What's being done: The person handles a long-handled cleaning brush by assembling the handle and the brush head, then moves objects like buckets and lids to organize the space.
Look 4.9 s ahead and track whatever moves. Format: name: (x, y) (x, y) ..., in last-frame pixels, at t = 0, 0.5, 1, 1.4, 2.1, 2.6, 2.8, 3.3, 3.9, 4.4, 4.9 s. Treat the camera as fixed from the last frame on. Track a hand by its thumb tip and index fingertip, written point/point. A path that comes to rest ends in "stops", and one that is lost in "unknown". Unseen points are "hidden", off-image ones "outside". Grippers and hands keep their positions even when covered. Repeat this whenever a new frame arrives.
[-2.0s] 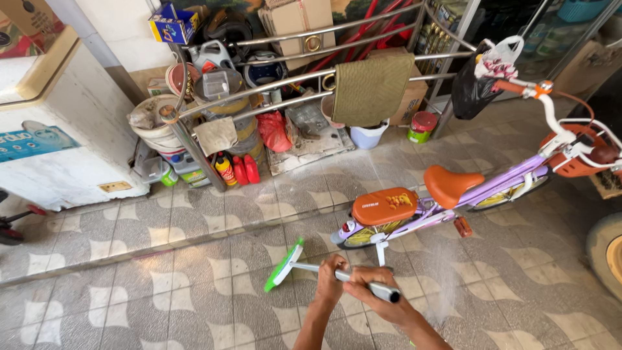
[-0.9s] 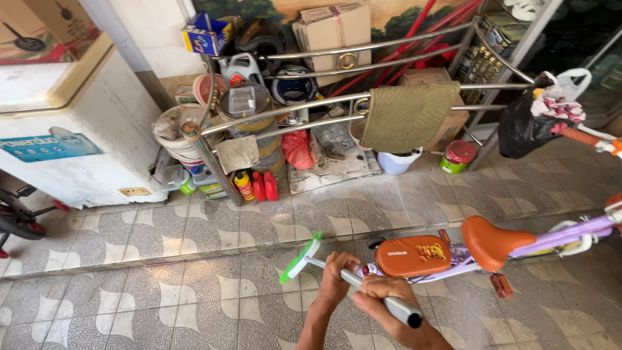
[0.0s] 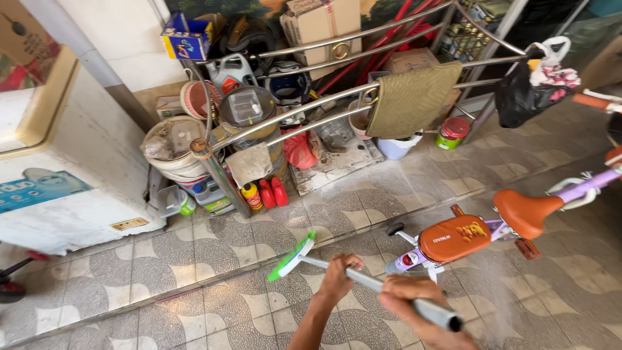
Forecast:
long-handled broom with green bristles: (335, 268) (340, 250) (347, 260) (307, 260) (227, 261) (220, 281) (194, 270) (168, 277) (169, 265) (132, 288) (207, 289)
left hand: (357, 269)/(361, 267) (355, 266)/(361, 260) (371, 266)/(376, 267) (333, 263)/(328, 257) (264, 262)/(256, 256) (262, 273)/(264, 272) (235, 265)/(233, 262) (219, 273)/(215, 272) (214, 267)/(208, 267) (207, 290)/(201, 290) (256, 297)/(265, 292)
right hand: (388, 297)/(397, 293) (360, 301)/(373, 314) (405, 311)/(422, 325) (324, 298)/(343, 309) (225, 303)/(234, 313) (223, 331)/(240, 342) (196, 327)/(209, 336) (150, 324)/(167, 333) (153, 309)/(159, 315) outside (215, 300)/(216, 327)

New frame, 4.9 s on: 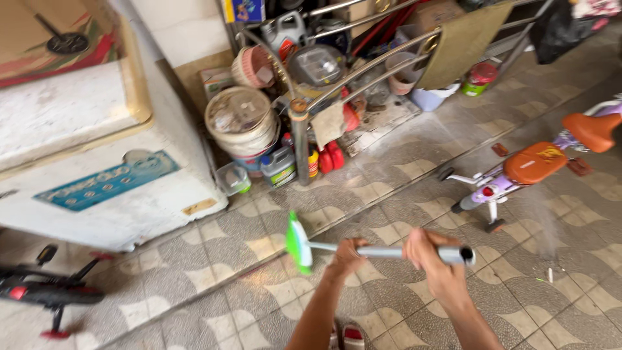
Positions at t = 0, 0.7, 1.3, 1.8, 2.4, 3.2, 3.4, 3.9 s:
long-handled broom with green bristles: (342, 249) (320, 240) (218, 272) (225, 271) (210, 270) (267, 244) (273, 242) (257, 233)
left hand: (366, 255)/(374, 247) (341, 235)/(338, 238) (262, 264)/(264, 256) (266, 268)/(272, 264) (244, 269)/(249, 264) (294, 249)/(298, 247) (301, 243)/(303, 240) (286, 239)/(286, 242)
right hand: (424, 233)/(425, 260) (388, 233)/(392, 256) (278, 260)/(293, 284) (271, 285)/(280, 310) (266, 267)/(271, 289) (331, 253)/(335, 275) (343, 247)/(348, 270) (311, 234)/(313, 257)

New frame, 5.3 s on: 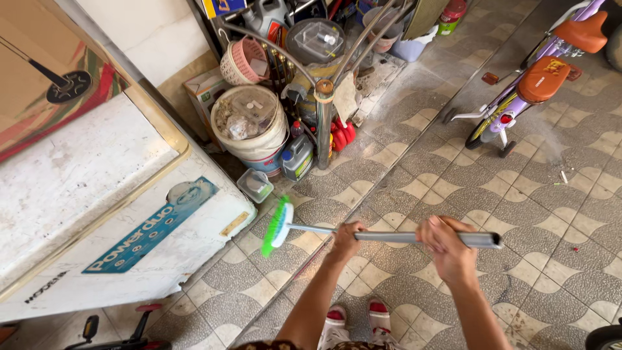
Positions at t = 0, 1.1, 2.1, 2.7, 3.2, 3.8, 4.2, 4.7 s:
long-handled broom with green bristles: (342, 232) (323, 226) (330, 230) (352, 215) (407, 246) (416, 243) (398, 223) (422, 258)
left hand: (361, 231)/(365, 234) (336, 227)/(341, 229) (347, 230)/(352, 233) (365, 217)/(367, 217) (421, 255)/(424, 258) (429, 248)/(424, 249) (410, 225)/(408, 223) (443, 268)/(433, 263)
right hand: (434, 221)/(440, 247) (404, 243)/(401, 259) (399, 233)/(394, 254) (422, 236)/(415, 254) (548, 285)/(535, 315) (522, 267)/(508, 286) (511, 251)/(491, 259) (565, 289)/(554, 314)

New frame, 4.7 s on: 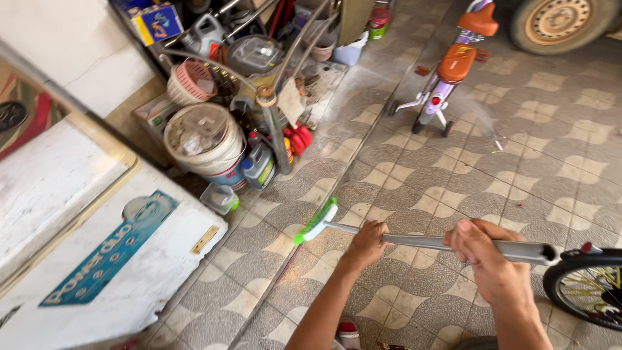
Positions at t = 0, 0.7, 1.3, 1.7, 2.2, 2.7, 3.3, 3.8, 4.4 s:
long-handled broom with green bristles: (363, 232) (335, 265) (236, 287) (231, 324) (228, 300) (263, 278) (263, 293) (282, 281) (248, 300)
left hand: (393, 241)/(385, 239) (366, 264)/(366, 264) (273, 273)/(275, 272) (280, 307)/(277, 300) (262, 284)/(265, 279) (289, 278)/(295, 273) (293, 289)/(294, 288) (315, 277)/(314, 283) (285, 299)/(285, 302)
right hand: (462, 225)/(461, 251) (409, 249)/(414, 275) (289, 285)/(295, 308) (300, 318)/outside (273, 274)/(283, 295) (331, 269)/(337, 297) (340, 274)/(346, 301) (373, 332)/outside outside

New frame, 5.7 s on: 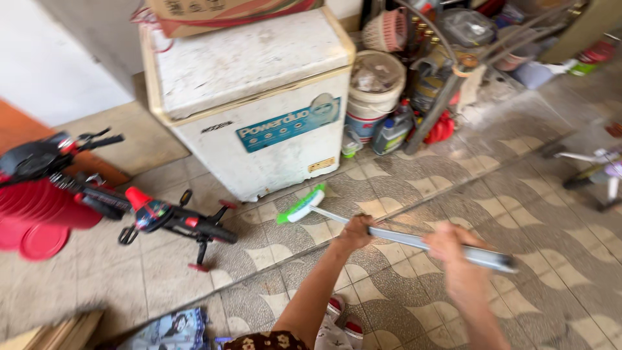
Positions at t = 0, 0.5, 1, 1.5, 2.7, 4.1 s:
long-handled broom with green bristles: (356, 225) (352, 246) (274, 233) (285, 251) (208, 251) (8, 238)
left hand: (376, 231)/(379, 231) (378, 249)/(380, 250) (308, 233)/(304, 226) (330, 261)/(335, 258) (252, 259)/(248, 252) (19, 243)/(11, 239)
right hand: (443, 227)/(438, 245) (429, 227)/(428, 255) (316, 229)/(317, 249) (302, 231)/(305, 263) (187, 177)/(201, 192) outside

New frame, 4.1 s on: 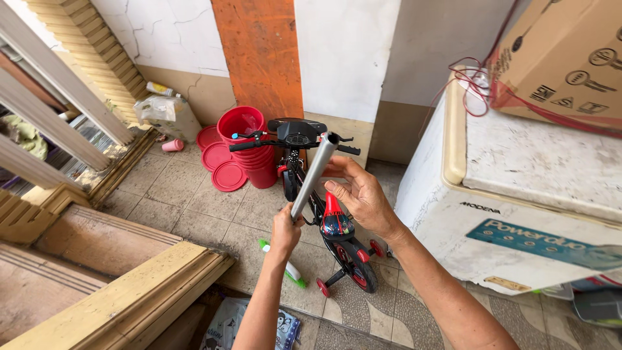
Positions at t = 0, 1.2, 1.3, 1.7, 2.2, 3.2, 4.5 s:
long-handled broom with green bristles: (295, 213) (256, 178) (264, 176) (276, 174) (267, 182) (230, 170) (225, 190)
black and red child's bicycle: (319, 206) (319, 206) (319, 206) (319, 206) (316, 201) (316, 201) (325, 220)
left hand: (298, 221)/(297, 216) (259, 184)/(257, 178) (265, 182)/(264, 176) (278, 181)/(275, 176) (275, 185)/(270, 185) (237, 171)/(225, 148) (239, 207)/(247, 194)
right hand: (326, 185)/(321, 162) (258, 164)/(257, 145) (257, 159)/(258, 148) (274, 169)/(276, 157) (324, 205)/(334, 195) (329, 231)/(349, 213) (324, 221)/(338, 211)

